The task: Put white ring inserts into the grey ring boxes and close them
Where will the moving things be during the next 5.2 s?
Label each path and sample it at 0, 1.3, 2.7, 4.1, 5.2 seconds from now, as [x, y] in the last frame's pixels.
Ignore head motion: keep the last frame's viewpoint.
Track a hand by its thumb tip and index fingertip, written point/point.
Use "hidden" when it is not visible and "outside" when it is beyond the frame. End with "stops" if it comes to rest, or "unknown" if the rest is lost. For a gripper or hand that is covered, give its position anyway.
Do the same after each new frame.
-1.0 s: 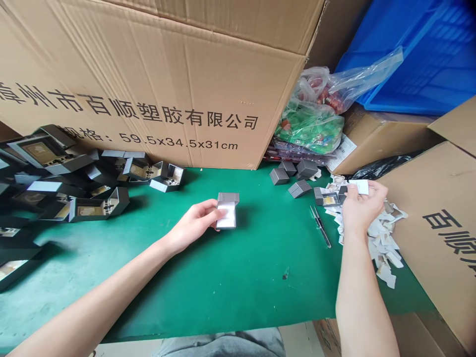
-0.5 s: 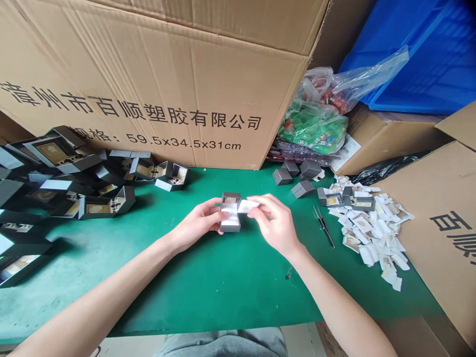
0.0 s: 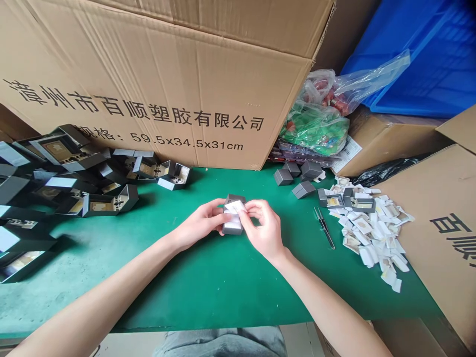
grey ring box: [234, 215] [233, 213] [238, 221] [235, 210] [236, 227]
white ring insert: [236, 207] [246, 207] [237, 220] [237, 216] hidden
left hand: [235, 215]/[236, 208] [234, 212]/[237, 204] [239, 226]/[242, 213] [238, 218]/[235, 196] [243, 239]/[238, 219]
right hand: [243, 213]/[245, 207] [249, 212]/[249, 207] [244, 214]/[243, 201] [244, 208]/[241, 210] [241, 221]/[243, 225]

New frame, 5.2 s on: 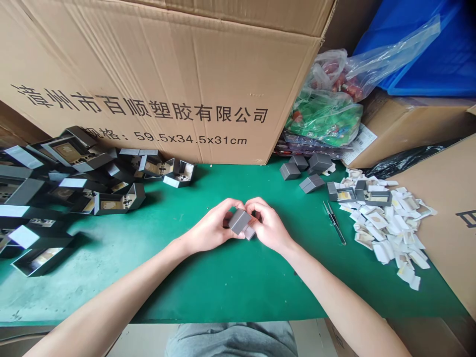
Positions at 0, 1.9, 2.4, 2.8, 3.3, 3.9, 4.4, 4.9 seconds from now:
grey ring box: [179, 174] [207, 183] [224, 197] [226, 200] [232, 201] [234, 205] [242, 206] [241, 208]
white ring insert: hidden [387, 189] [247, 208] [247, 216] [244, 209] [242, 208] [239, 210] [237, 212]
left hand: [249, 236]/[243, 215] [207, 200]/[206, 198] [224, 216]/[229, 214] [217, 192]/[211, 192] [229, 201]/[228, 194] [232, 198]/[238, 194] [240, 218]/[243, 192] [240, 215]/[243, 197]
right hand: [247, 217]/[248, 221] [382, 187]/[396, 183] [248, 204]/[243, 198] [246, 208]/[246, 209] [248, 205]/[249, 203] [248, 213]/[243, 210] [246, 213]/[240, 212] [244, 216]/[235, 214]

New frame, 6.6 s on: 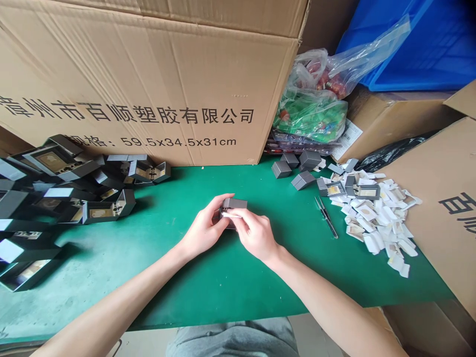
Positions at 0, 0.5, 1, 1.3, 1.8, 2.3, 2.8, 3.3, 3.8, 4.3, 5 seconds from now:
left hand: [229, 217]/[234, 197] [227, 217]/[233, 197] [228, 218]/[233, 197] [228, 216]/[233, 197] [228, 217]/[234, 198] [226, 216]/[233, 199] [215, 213]/[231, 193] [220, 213]/[230, 204] [222, 215]/[235, 203] [224, 218]/[235, 216] [222, 218]/[232, 217]
right hand: [235, 218]/[228, 216] [234, 219]/[228, 216] [234, 219]/[229, 217] [233, 219]/[226, 216] [233, 220]/[225, 216] [233, 221]/[224, 215] [231, 226]/[222, 217] [229, 221]/[226, 199] stops

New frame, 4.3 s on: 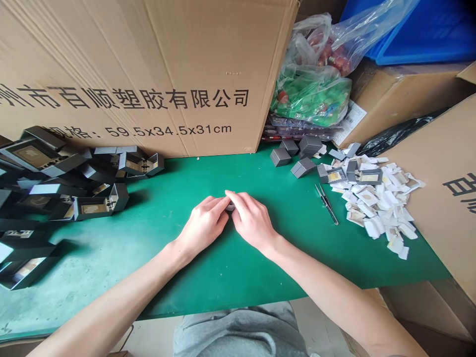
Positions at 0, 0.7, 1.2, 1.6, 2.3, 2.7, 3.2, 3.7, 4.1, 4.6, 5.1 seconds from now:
grey ring box: [230, 207] [229, 206] [229, 207] [228, 207] [228, 205] [229, 205] [230, 204] [235, 206] [233, 207] [233, 202] [222, 193]
white ring insert: hidden hidden hidden hidden hidden hidden hidden [230, 205] [229, 205] [230, 204] [228, 188]
left hand: [221, 210]/[232, 207] [219, 209]/[230, 208] [222, 208]/[233, 205] [222, 208]/[233, 207] [221, 207]/[228, 209] [220, 207]/[226, 211] [219, 208]/[232, 195] [221, 206]/[231, 192] [222, 205]/[229, 193] [225, 196]/[229, 196] [208, 186]/[220, 181]
right hand: [237, 206]/[226, 193] [237, 207]/[224, 192] [235, 206]/[223, 191] [235, 205]/[222, 190] [236, 205]/[223, 190] [236, 206]/[224, 190] [237, 207]/[224, 185] [235, 209]/[228, 197] [238, 206]/[225, 197] [236, 201]/[233, 186] [344, 141]/[341, 138]

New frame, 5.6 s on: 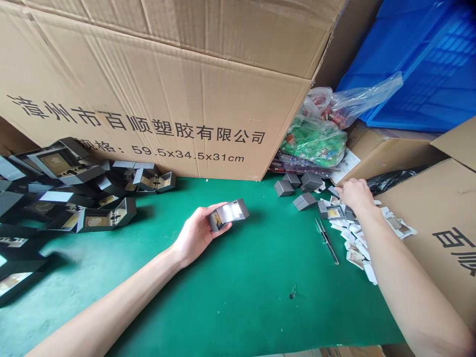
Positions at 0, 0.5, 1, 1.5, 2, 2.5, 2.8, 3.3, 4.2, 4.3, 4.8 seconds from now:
grey ring box: [228, 214] [228, 215] [229, 214] [231, 215] [230, 216] [224, 211] [225, 211] [226, 210] [240, 218] stops
white ring insert: hidden hidden hidden hidden [368, 170] [255, 234] [250, 227] [252, 227] [244, 231] stops
left hand: [213, 207]/[228, 205] [213, 207]/[228, 204] [214, 208]/[228, 204] [215, 208]/[229, 206] [216, 209]/[229, 205] [214, 211]/[223, 207] [215, 213]/[225, 207] [217, 213]/[227, 203] [234, 226]/[239, 209] stops
right hand: [336, 189]/[341, 193] [335, 193]/[336, 192] [335, 192]/[340, 187] [346, 187]/[357, 186] [349, 179]/[370, 161] [264, 239]/[258, 215] [257, 236]/[254, 206] [251, 240]/[250, 221] [247, 240]/[240, 226] stops

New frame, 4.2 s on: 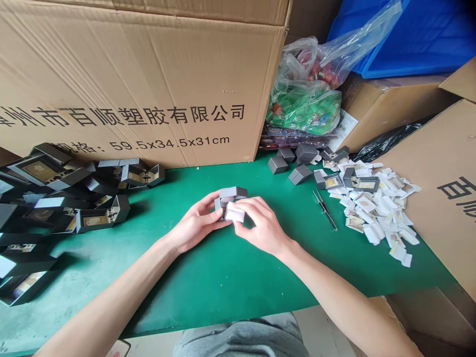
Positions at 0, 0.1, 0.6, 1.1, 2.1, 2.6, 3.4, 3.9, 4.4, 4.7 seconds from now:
grey ring box: [229, 200] [230, 200] [230, 200] [231, 203] [235, 211] [236, 210] [235, 209] stops
left hand: [223, 209]/[227, 192] [224, 210]/[229, 193] [225, 209]/[228, 191] [223, 210]/[229, 193] [231, 225]/[234, 199] [232, 225]/[235, 199] [232, 223]/[236, 198] [230, 219]/[234, 196] stops
right hand: [239, 220]/[230, 208] [237, 220]/[229, 209] [239, 217]/[230, 206] [236, 220]/[228, 209] [239, 210]/[242, 207] [242, 207]/[244, 207] [239, 208]/[241, 206] [237, 207]/[241, 209] stops

